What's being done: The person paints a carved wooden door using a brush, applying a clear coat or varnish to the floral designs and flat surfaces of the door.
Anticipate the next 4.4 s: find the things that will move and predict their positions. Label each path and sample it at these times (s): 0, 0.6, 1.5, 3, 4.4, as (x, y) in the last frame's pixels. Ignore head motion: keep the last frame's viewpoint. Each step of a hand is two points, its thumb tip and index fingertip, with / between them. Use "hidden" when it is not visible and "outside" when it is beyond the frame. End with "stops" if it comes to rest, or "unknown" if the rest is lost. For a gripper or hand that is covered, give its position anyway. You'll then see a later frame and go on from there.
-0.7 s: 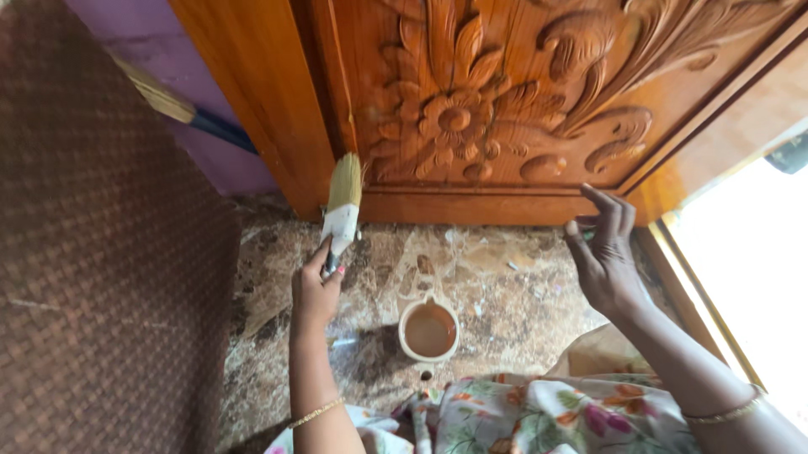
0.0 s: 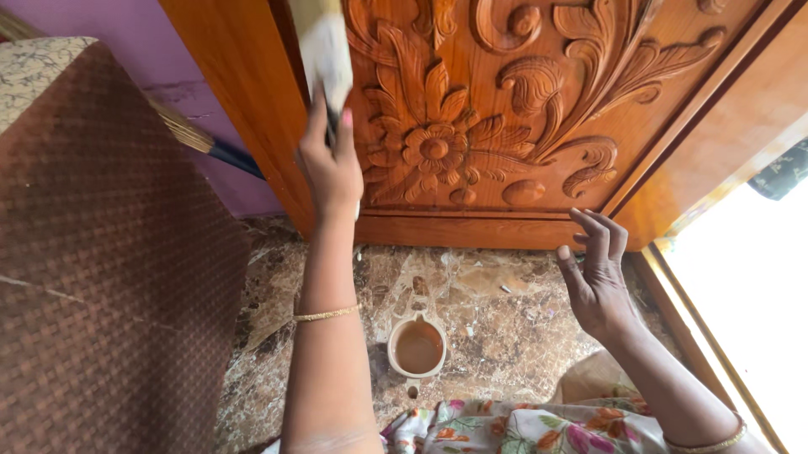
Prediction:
white-handled paintbrush: (330, 78) (361, 276) (362, 268) (356, 260) (350, 245)
left hand: (347, 113)/(319, 78) (370, 284)/(368, 275) (360, 271)/(370, 268) (357, 263)/(363, 257) (360, 259)/(359, 252)
right hand: (559, 251)/(576, 211) (560, 248)/(568, 218) (526, 235)/(541, 200) (546, 238)/(563, 204) (549, 241)/(566, 205)

